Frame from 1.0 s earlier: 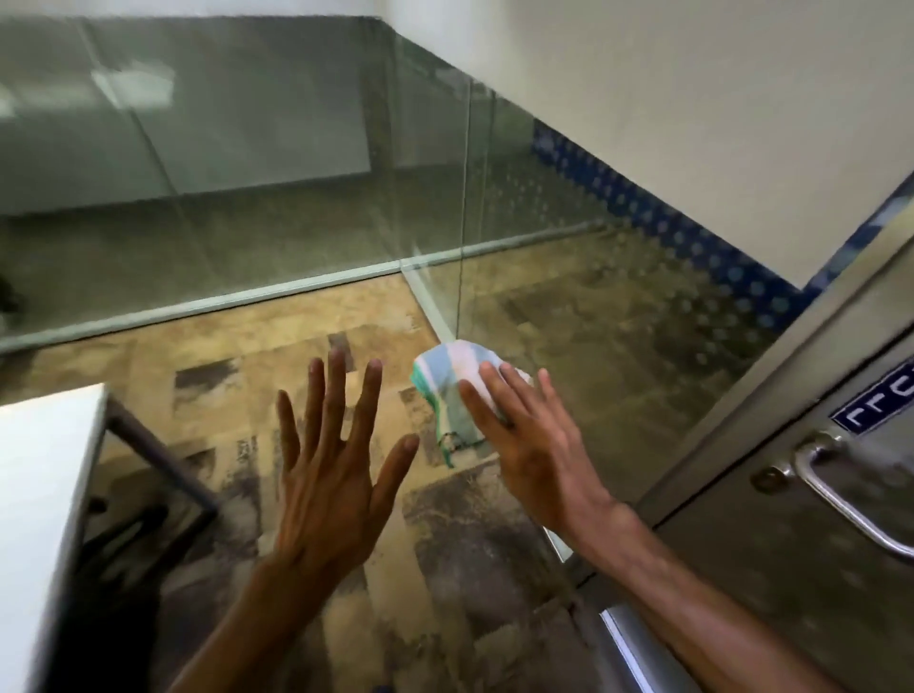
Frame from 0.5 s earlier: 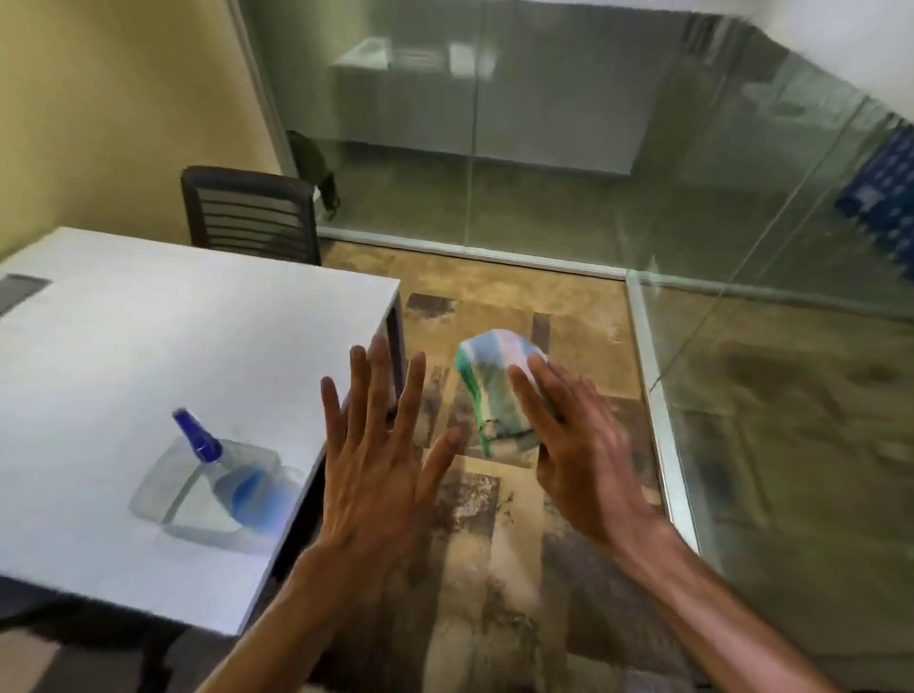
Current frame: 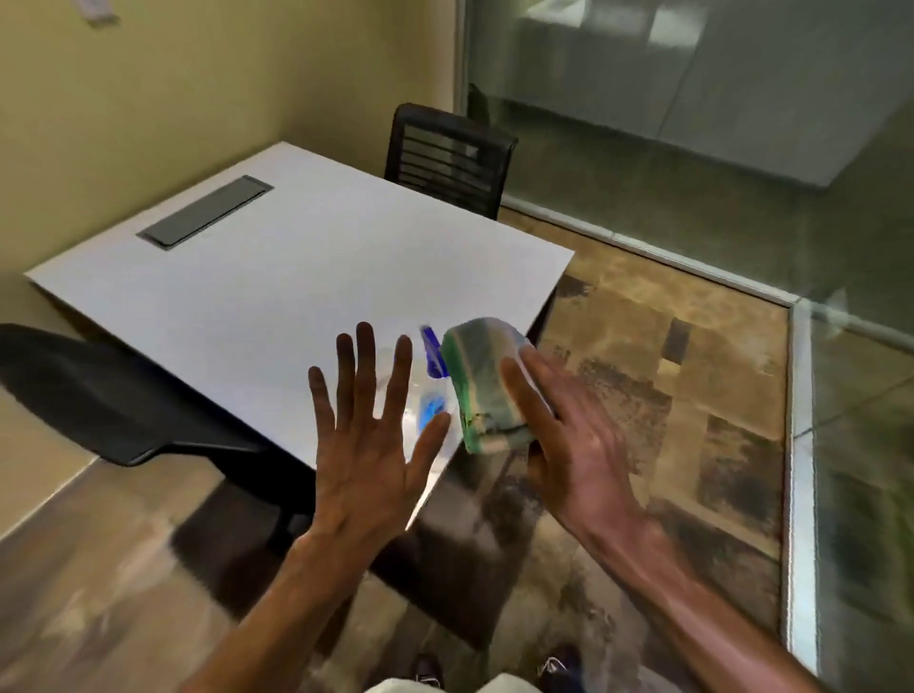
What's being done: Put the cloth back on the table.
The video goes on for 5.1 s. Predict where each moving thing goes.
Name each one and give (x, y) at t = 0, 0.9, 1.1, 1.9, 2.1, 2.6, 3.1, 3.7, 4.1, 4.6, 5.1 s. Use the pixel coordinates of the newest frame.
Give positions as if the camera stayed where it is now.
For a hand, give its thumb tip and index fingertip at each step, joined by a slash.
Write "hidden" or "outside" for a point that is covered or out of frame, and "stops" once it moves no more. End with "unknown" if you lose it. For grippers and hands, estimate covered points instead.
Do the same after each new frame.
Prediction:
striped cleaning cloth: (488, 383) (341, 378) (339, 369) (325, 330) (330, 315) (340, 316) (359, 357) (385, 372) (387, 379) (386, 382) (391, 390)
left hand: (441, 409)/(398, 339) (304, 338)/(266, 301) (319, 330)/(300, 291) (330, 314)/(336, 311) (324, 301)/(335, 292) (331, 284)/(351, 278) (328, 381)/(380, 335) (355, 381)/(408, 351) (362, 383)/(411, 360) (368, 377)/(402, 370) (372, 372)/(388, 376)
right hand: (526, 445)/(517, 362) (364, 395)/(341, 370) (353, 391)/(330, 369) (340, 348)/(326, 335) (356, 350)/(363, 300) (347, 340)/(365, 332) (363, 363)/(399, 344) (360, 391)/(405, 364) (365, 398)/(407, 371) (366, 409)/(396, 391) (339, 388)/(370, 409)

